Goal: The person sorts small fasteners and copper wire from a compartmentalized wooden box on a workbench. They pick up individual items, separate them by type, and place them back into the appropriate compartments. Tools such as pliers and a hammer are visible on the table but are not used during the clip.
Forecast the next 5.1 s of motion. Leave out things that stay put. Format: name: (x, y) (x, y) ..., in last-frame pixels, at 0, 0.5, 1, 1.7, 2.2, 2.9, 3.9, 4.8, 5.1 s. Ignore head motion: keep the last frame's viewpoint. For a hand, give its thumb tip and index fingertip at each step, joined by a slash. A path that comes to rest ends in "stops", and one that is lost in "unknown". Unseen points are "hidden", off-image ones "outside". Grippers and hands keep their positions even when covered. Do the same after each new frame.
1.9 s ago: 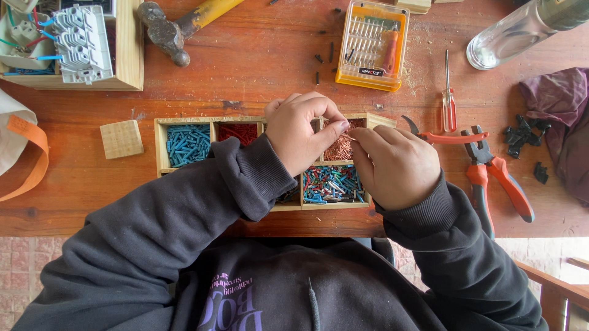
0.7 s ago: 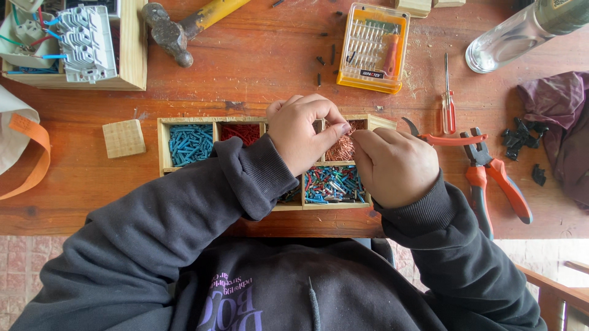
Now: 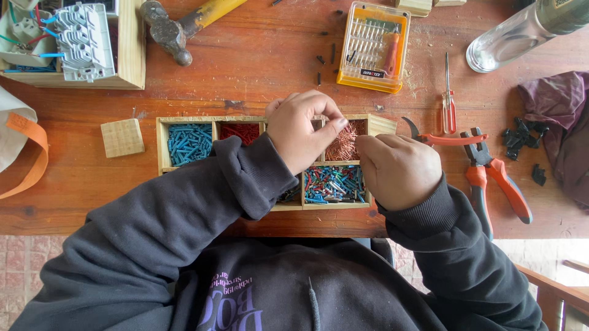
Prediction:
left hand: (339, 121)/(340, 129) (339, 123)/(340, 127) (340, 125)/(340, 128) (343, 132)/(342, 131) (341, 126)/(341, 129) (343, 131)/(343, 133) stops
right hand: (358, 148)/(366, 156) (355, 140)/(357, 139) (354, 143)/(357, 140) (351, 143)/(364, 154) (356, 148)/(362, 154) (356, 146)/(361, 150) stops

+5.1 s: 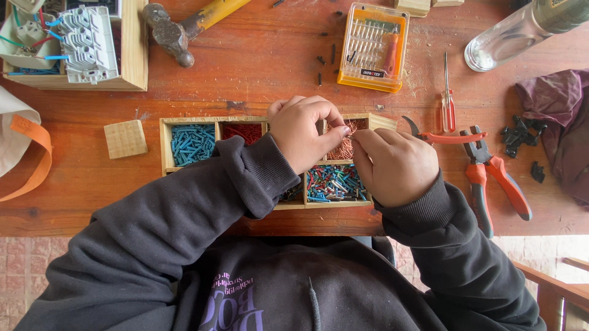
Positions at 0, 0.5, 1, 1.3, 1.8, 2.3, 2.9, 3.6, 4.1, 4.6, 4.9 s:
right hand: (357, 140)/(360, 146) (355, 144)/(361, 151) (360, 149)/(367, 156) (358, 142)/(361, 144) (357, 142)/(362, 145) (355, 146)/(362, 153) (353, 145)/(358, 148) (352, 142)/(357, 146) (352, 143)/(357, 147) (355, 145)/(363, 151) (363, 144)/(366, 144)

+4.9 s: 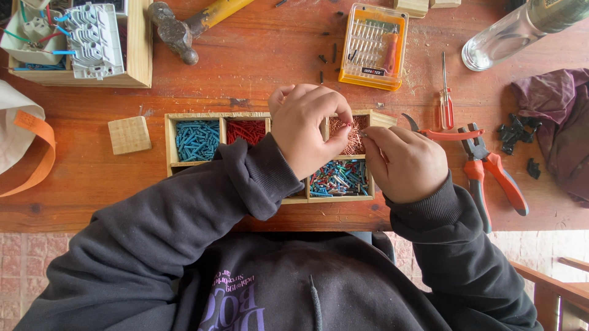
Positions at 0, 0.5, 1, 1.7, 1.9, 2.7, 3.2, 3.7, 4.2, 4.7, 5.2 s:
metal tweezers: (364, 135) (372, 151) (346, 162) (323, 181) (302, 187) (277, 195) (285, 190) (363, 166) (392, 150) (390, 144) (382, 144)
short pale wire piece: (352, 126) (325, 140) (302, 151) hidden hidden hidden hidden hidden hidden hidden hidden
left hand: (345, 134)/(345, 125) (318, 141)/(322, 139) (295, 147)/(294, 148) (190, 134)/(203, 118) (133, 112)/(153, 111) (164, 126)/(183, 129) (164, 131)/(183, 133) (322, 149)/(331, 153) (388, 120)/(382, 120) (367, 128)/(364, 130) (361, 121)/(365, 117)
right hand: (364, 140)/(367, 140) (363, 151)/(367, 144) (347, 164)/(341, 154) (319, 177)/(313, 172) (300, 183)/(300, 182) (276, 193)/(274, 192) (283, 188)/(282, 189) (360, 166)/(360, 169) (387, 148)/(390, 147) (400, 152)/(398, 149) (375, 141)/(374, 133)

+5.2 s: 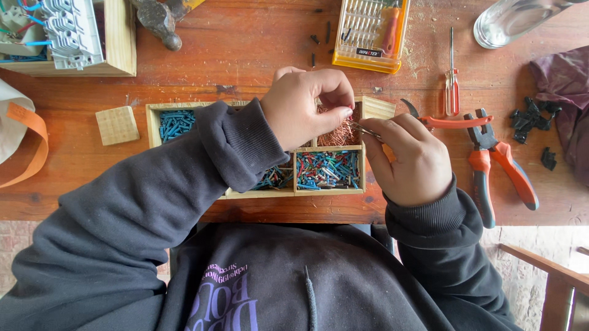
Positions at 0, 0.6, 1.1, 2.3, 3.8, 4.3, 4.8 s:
metal tweezers: (372, 134) (361, 127) (356, 127) (357, 124) (361, 129) (357, 124) (358, 124)
left hand: (350, 109)/(353, 105) (347, 115)/(350, 111) (346, 114)/(347, 114) (342, 111)/(341, 110) (340, 109)/(340, 110) (342, 113)/(341, 112) (345, 119)/(343, 118)

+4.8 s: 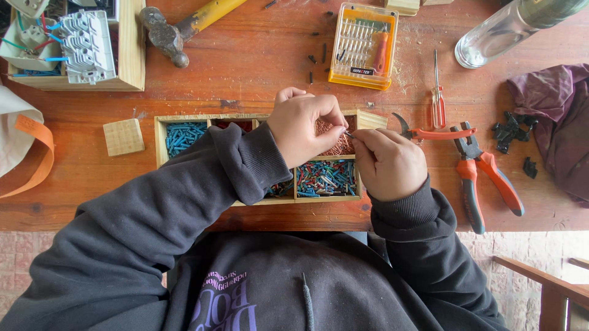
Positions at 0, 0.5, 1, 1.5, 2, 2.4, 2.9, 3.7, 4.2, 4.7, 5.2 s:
metal tweezers: (353, 136) (352, 141) (352, 137) (357, 135) (360, 125) (357, 128) (358, 139) (349, 126) (345, 122) (348, 127) (350, 138)
short red wire piece: (347, 131) (344, 127) (346, 130) (345, 127) (344, 117) stops
left hand: (342, 130)/(340, 130) (340, 122)/(341, 120) (341, 126)/(342, 123) (340, 127)/(339, 124) (338, 120)/(339, 120) (336, 119)/(337, 120) (333, 120)/(335, 119) (339, 107)/(339, 108) (340, 107)/(338, 107) (339, 112)/(337, 111) (337, 113)/(338, 112)
right hand: (356, 138)/(352, 136) (353, 142)/(351, 141) (354, 140)/(352, 137) (359, 138)/(355, 137) (342, 131)/(349, 132) (342, 128)/(346, 125) (343, 128)/(345, 135) (353, 126)/(347, 114) (353, 122)/(351, 117) (356, 126)/(352, 127) (354, 138)/(356, 134)

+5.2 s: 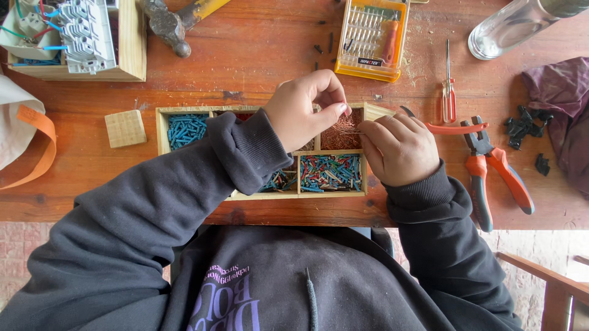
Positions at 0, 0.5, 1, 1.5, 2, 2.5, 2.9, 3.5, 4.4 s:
metal tweezers: (356, 132) (356, 132) (357, 131) (306, 165) (293, 176) (279, 175) (275, 176) (274, 181) (304, 182)
short white wire piece: hidden hidden hidden hidden hidden hidden hidden (263, 176) (279, 175)
left hand: (343, 106)/(344, 105) (342, 101)/(341, 99) (338, 131)/(332, 142) (227, 132)/(218, 136) (192, 123)/(207, 129) (139, 125)/(163, 129) (141, 126)/(167, 132) (143, 125)/(169, 132) (187, 144)/(195, 143)
right hand: (360, 133)/(362, 128) (367, 134)/(344, 121) (365, 133)/(356, 121) (313, 162)/(304, 157) (290, 176)/(287, 168) (283, 174)/(281, 174) (277, 175)/(278, 172) (270, 179)/(274, 180) (309, 181)/(308, 181)

